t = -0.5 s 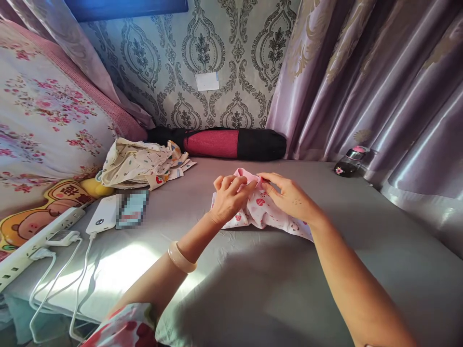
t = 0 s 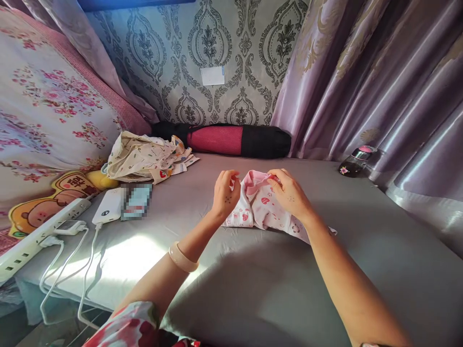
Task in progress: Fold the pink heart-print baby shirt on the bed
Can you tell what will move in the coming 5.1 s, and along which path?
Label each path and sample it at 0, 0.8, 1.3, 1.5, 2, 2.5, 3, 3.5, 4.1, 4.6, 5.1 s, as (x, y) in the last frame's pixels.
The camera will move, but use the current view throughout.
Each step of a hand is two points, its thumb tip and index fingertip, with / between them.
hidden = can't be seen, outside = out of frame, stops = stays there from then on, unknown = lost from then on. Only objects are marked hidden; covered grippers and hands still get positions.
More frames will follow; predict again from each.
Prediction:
pink heart-print baby shirt: (260, 205) (265, 204) (256, 201) (255, 201) (253, 217) (252, 207) (253, 206) (252, 196) (256, 189) (239, 309) (243, 294)
left hand: (236, 181)/(241, 177) (243, 204)/(242, 196) (225, 176)/(224, 174) (223, 169)/(225, 162) (223, 189)/(224, 190) (216, 176)/(217, 178) (180, 121)/(186, 120) (196, 126)/(201, 126) (207, 135)/(210, 136) unknown
right hand: (269, 179)/(265, 178) (281, 177)/(278, 174) (272, 177)/(270, 173) (277, 178)/(274, 173) (275, 199)/(269, 190) (288, 185)/(284, 184) (385, 119)/(362, 112) (322, 135)/(315, 132) (325, 150)/(319, 146) unknown

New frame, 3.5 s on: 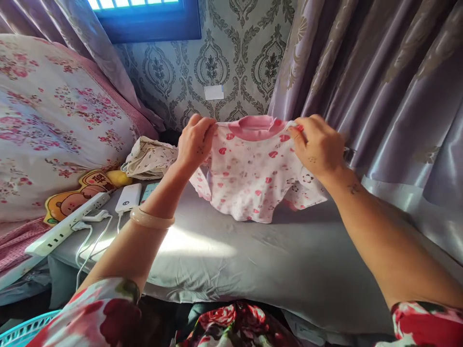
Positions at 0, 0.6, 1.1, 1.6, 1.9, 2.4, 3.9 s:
pink heart-print baby shirt: (252, 172) (254, 168) (249, 198) (248, 241) (249, 237) (248, 236) (244, 215)
left hand: (215, 125)/(217, 126) (221, 131)/(222, 133) (186, 142)/(188, 140) (210, 160)/(211, 162) (227, 182)/(227, 186) (227, 185)/(226, 188) (239, 174)/(238, 176)
right hand: (292, 128)/(290, 128) (296, 138)/(294, 138) (331, 148)/(321, 138) (281, 161)/(281, 163) (270, 185)/(270, 186) (265, 188)/(265, 190) (254, 175)/(253, 177)

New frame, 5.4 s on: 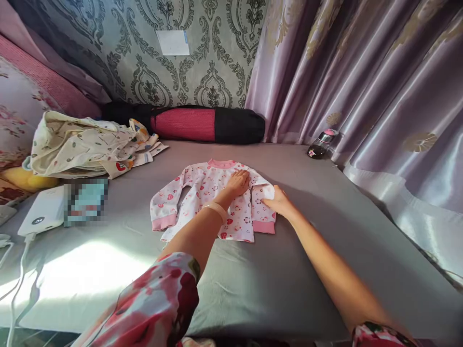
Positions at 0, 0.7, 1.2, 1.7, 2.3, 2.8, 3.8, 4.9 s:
pink heart-print baby shirt: (211, 193) (213, 195) (213, 195) (215, 196) (213, 195) (213, 196) (214, 195) (219, 200)
left hand: (248, 178)/(250, 176) (251, 180)/(252, 173) (251, 180)/(251, 174) (252, 180)/(251, 173) (247, 179)/(248, 172) (253, 182)/(251, 173) (254, 181)/(249, 172) (254, 244)/(250, 239)
right hand: (262, 200)/(267, 193) (288, 195)/(277, 189) (286, 196)/(291, 195) (296, 183)/(305, 186) (306, 177)/(305, 176) (306, 175)/(304, 176) (265, 180)/(264, 174) (260, 186)/(252, 188)

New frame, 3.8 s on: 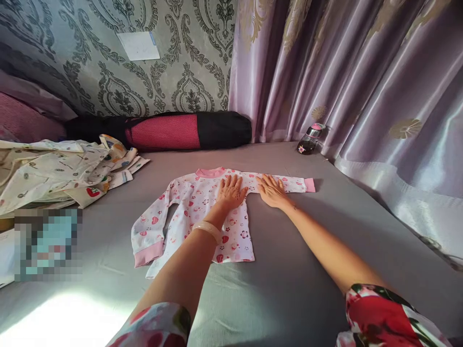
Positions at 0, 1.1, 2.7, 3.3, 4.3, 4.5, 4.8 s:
pink heart-print baby shirt: (206, 208) (210, 215) (213, 218) (206, 222) stops
left hand: (246, 188)/(241, 178) (255, 264)/(250, 257) (248, 282)/(253, 276) (154, 257)/(160, 239) (86, 191)/(91, 185) (98, 189)/(101, 184) (131, 187)/(129, 188)
right hand: (259, 185)/(257, 178) (253, 193)/(246, 195) (217, 184)/(222, 174) (194, 181)/(188, 179) (180, 189)/(184, 178) stops

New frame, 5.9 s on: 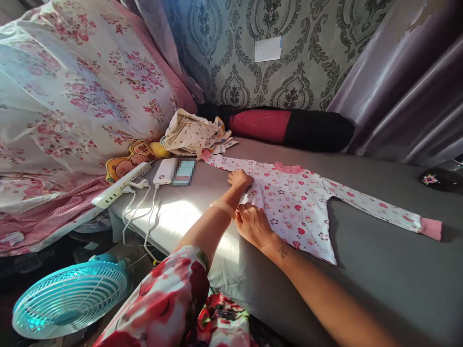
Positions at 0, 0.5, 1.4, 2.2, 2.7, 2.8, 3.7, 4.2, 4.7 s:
pink heart-print baby shirt: (289, 207) (287, 206) (276, 201) (281, 200) (280, 202) (280, 203) (278, 206) stops
left hand: (250, 180)/(243, 176) (248, 175)/(248, 172) (253, 193)/(252, 188) (276, 226)/(275, 207) (286, 216)/(282, 205) (291, 220)/(287, 203) (289, 219)/(275, 196) (284, 209)/(273, 193) (273, 203)/(254, 184)
right hand: (239, 212)/(238, 214) (234, 212)/(229, 216) (274, 208)/(274, 197) (285, 223)/(283, 209) (292, 200)/(289, 194) (290, 195)/(290, 186) (301, 169)/(298, 169) (285, 165)/(281, 162) (275, 164)/(272, 164)

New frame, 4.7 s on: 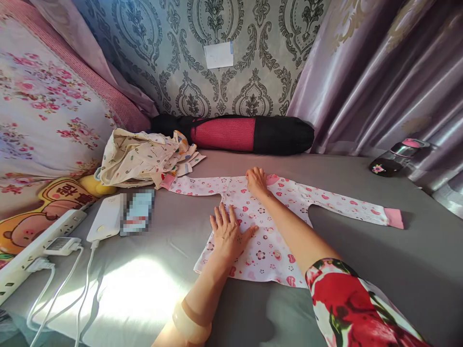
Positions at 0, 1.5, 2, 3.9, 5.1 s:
left hand: (256, 226)/(231, 206) (264, 235)/(258, 215) (286, 214)/(281, 216) (307, 202)/(303, 187) (251, 199)/(245, 180)
right hand: (250, 177)/(247, 176) (325, 191)/(323, 201) (379, 213)/(391, 213) (338, 180)/(343, 176) (252, 186)/(262, 174)

